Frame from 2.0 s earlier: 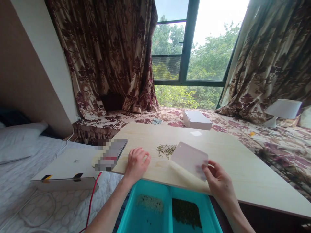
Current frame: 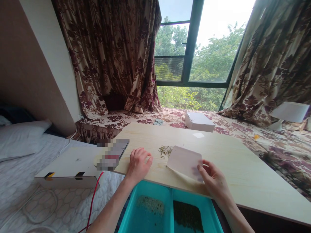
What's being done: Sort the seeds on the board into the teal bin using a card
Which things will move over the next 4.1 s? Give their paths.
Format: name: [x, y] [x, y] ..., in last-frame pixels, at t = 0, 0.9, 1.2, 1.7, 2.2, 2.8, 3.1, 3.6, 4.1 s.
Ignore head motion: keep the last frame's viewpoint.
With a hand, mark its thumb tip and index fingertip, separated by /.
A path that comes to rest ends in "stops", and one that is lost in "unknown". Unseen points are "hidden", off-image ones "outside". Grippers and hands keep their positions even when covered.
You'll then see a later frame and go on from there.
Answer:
translucent white plastic card: [185, 162] [184, 164] [179, 168] [179, 170] [203, 158] [196, 160] [195, 159] stops
right hand: [197, 163]/[198, 161] [196, 164]/[195, 162] [192, 167]/[192, 166] [192, 172]/[192, 170] [212, 162]/[215, 160] [207, 162]/[209, 161] [206, 161]/[208, 160] [206, 161]/[207, 159] [204, 159]/[204, 158]

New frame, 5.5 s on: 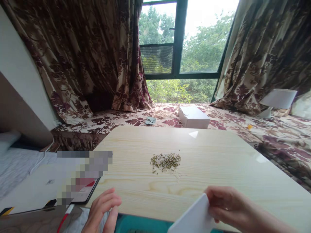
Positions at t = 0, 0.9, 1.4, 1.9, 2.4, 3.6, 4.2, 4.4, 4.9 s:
translucent white plastic card: [193, 219] [200, 177] [205, 171] [209, 166] [197, 164] [205, 182] [204, 183] [215, 186] [209, 187]
right hand: [207, 204]/[207, 207] [215, 181]/[216, 178] unknown

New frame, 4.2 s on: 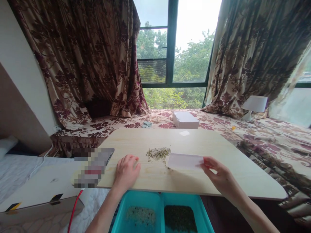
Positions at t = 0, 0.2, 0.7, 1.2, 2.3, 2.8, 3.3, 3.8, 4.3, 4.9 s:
translucent white plastic card: [186, 162] [192, 164] [188, 164] [184, 163] [179, 159] outside outside [185, 227] [209, 156] [212, 171]
right hand: [201, 163]/[200, 161] [207, 165]/[206, 164] [203, 166]/[202, 164] [197, 163]/[197, 162] [192, 160]/[192, 159] [167, 158]/[165, 157] outside/[171, 207] [191, 219]/[190, 218] [218, 156]/[223, 146] [220, 173]/[220, 171]

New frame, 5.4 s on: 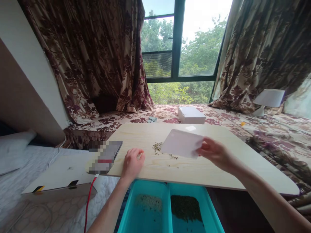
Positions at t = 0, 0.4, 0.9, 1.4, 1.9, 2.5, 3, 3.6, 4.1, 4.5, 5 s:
translucent white plastic card: [182, 144] [155, 167] [170, 175] [193, 159] [195, 152] [192, 152] [196, 158] [194, 157] [192, 152] stops
right hand: [197, 150]/[196, 147] [169, 158]/[165, 156] [185, 163]/[185, 162] [207, 164]/[207, 166] [208, 154]/[205, 154] [206, 154]/[203, 155] [209, 159]/[208, 161] [208, 159]/[206, 160] [206, 155]/[203, 155] [207, 156]/[205, 158] [206, 156]/[205, 158]

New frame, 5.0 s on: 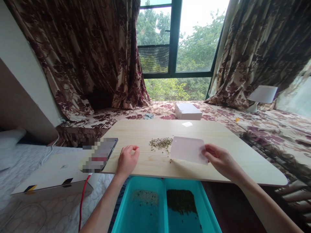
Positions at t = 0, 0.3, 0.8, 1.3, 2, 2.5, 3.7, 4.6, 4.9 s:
translucent white plastic card: [188, 150] [190, 150] [183, 150] [151, 153] [163, 171] [194, 148] [186, 148] stops
right hand: [202, 151]/[201, 153] [203, 151]/[202, 154] [196, 150]/[195, 153] [167, 150]/[167, 149] [178, 161]/[176, 161] [210, 150]/[205, 150] [200, 149]/[195, 149] [202, 151]/[197, 151] [200, 151]/[195, 152]

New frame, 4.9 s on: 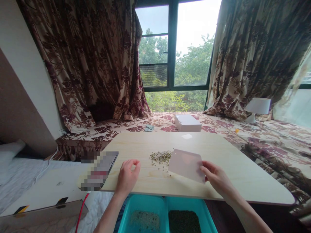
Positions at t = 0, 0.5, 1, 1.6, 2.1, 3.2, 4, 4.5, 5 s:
translucent white plastic card: [186, 165] [183, 166] [183, 165] [179, 160] [159, 163] [150, 174] [192, 167] [196, 160] [191, 164]
left hand: [138, 163]/[140, 163] [138, 163]/[140, 163] [138, 163]/[140, 163] [138, 163]/[140, 164] [131, 159]/[133, 159] [131, 159]/[133, 161] [140, 164]/[141, 165] stops
right hand: [200, 165]/[195, 167] [197, 166]/[192, 166] [196, 165]/[192, 165] [190, 161]/[187, 162] [171, 156]/[169, 154] [167, 164]/[164, 164] [203, 172]/[201, 175] [209, 161]/[206, 162] [203, 164]/[201, 165]

